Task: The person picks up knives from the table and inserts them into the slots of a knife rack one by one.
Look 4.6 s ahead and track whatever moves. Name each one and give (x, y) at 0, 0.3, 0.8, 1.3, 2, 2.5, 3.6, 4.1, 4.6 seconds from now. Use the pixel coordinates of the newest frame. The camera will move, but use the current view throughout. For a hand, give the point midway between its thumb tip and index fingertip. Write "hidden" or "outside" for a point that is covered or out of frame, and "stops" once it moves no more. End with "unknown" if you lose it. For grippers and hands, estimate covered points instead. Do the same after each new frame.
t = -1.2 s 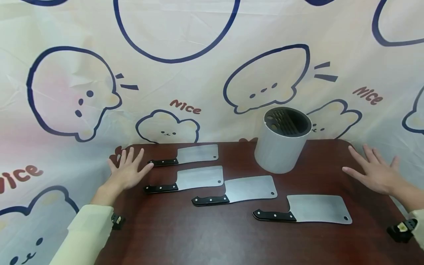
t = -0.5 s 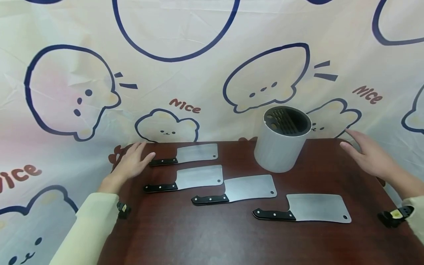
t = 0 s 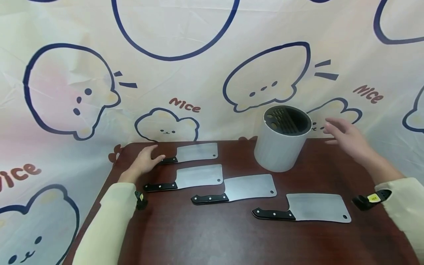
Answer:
black-handled steel cleaver: (185, 154) (185, 154) (185, 154) (184, 154) (182, 149) (182, 141) (183, 139) (188, 140) (199, 139)
left hand: (156, 150) (157, 155) (158, 161) (157, 161) (152, 146) (155, 126) (165, 109) (174, 107) (191, 104)
right hand: (322, 121) (310, 119) (303, 119) (302, 120) (303, 120) (301, 120) (301, 119) (305, 114) (300, 101)

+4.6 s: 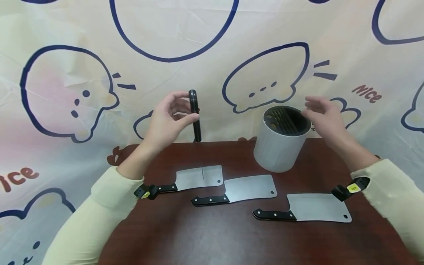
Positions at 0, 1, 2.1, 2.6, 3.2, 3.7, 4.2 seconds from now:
black-handled steel cleaver: (199, 141) (237, 140) (243, 137) (251, 124) (271, 96) (293, 79) hidden
left hand: (191, 106) (231, 103) (239, 104) (206, 119) (165, 150) (149, 176) unknown
right hand: (300, 102) (243, 119) (240, 122) (250, 109) (274, 76) (300, 59) unknown

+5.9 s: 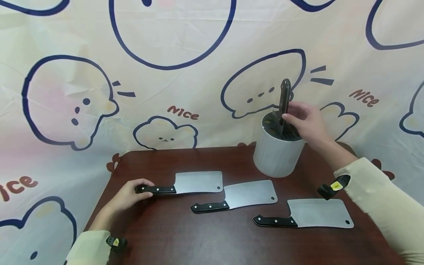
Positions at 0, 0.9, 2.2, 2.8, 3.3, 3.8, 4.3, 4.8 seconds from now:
black-handled steel cleaver: (283, 118) (283, 122) (279, 113) (280, 113) (277, 111) stops
black-handled steel cleaver: (183, 184) (182, 175) (181, 172) (177, 170) (170, 164) (185, 160) (205, 154) (229, 152)
left hand: (149, 190) (145, 170) (149, 155) (153, 145) (157, 133) (171, 121) (200, 115) (228, 112)
right hand: (279, 109) (277, 121) (272, 113) (273, 113) (282, 111) (277, 110) (262, 115) (246, 128)

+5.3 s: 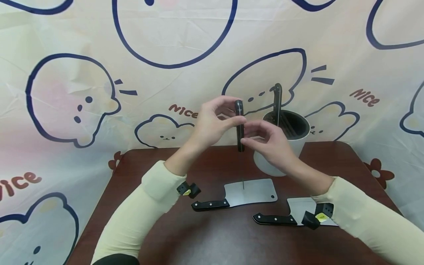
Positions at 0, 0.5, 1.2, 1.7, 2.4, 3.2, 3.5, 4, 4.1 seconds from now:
black-handled steel cleaver: (241, 149) (243, 148) (245, 147) (254, 143) (272, 131) (296, 108) (306, 98) (313, 83) (313, 83)
left hand: (239, 110) (243, 110) (236, 112) (214, 138) (209, 184) (206, 207) stops
right hand: (238, 133) (239, 135) (242, 133) (253, 127) (274, 114) (306, 86) (316, 75) (324, 60) (324, 59)

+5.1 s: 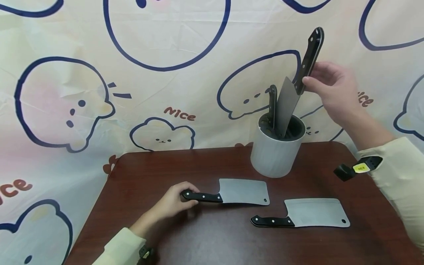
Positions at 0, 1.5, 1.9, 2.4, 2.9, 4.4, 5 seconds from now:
black-handled steel cleaver: (293, 92) (283, 117) stops
black-handled steel cleaver: (228, 192) (205, 174) (199, 175) (192, 176) (189, 174) (233, 161) (243, 159)
left hand: (194, 198) (178, 151) (176, 148) (176, 146) (179, 140) (234, 127) (245, 125)
right hand: (299, 73) (277, 119) (277, 120) (278, 120) (288, 118) (248, 140) (244, 143)

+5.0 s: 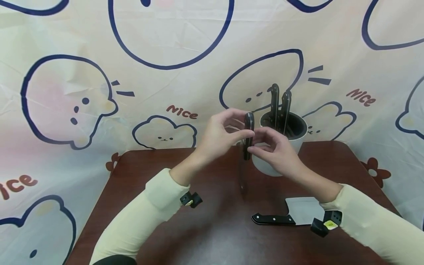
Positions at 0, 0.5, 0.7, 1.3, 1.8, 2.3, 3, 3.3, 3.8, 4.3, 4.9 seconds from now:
black-handled steel cleaver: (245, 158) (246, 158) (246, 159) (252, 159) (263, 156) (273, 155) (289, 158) (297, 156) (312, 141) (326, 127) (338, 102)
black-handled steel cleaver: (301, 213) (301, 213) (301, 213) (301, 213) (301, 213) (301, 213) (301, 213) (301, 213) (301, 213) (297, 213) (290, 213)
left hand: (247, 124) (248, 123) (249, 123) (237, 122) (225, 148) (239, 178) (256, 205) (258, 219) (257, 222) (253, 220) (247, 217)
right hand: (246, 141) (245, 143) (245, 143) (251, 142) (266, 137) (278, 140) (295, 142) (305, 141) (321, 125) (340, 106) (357, 75)

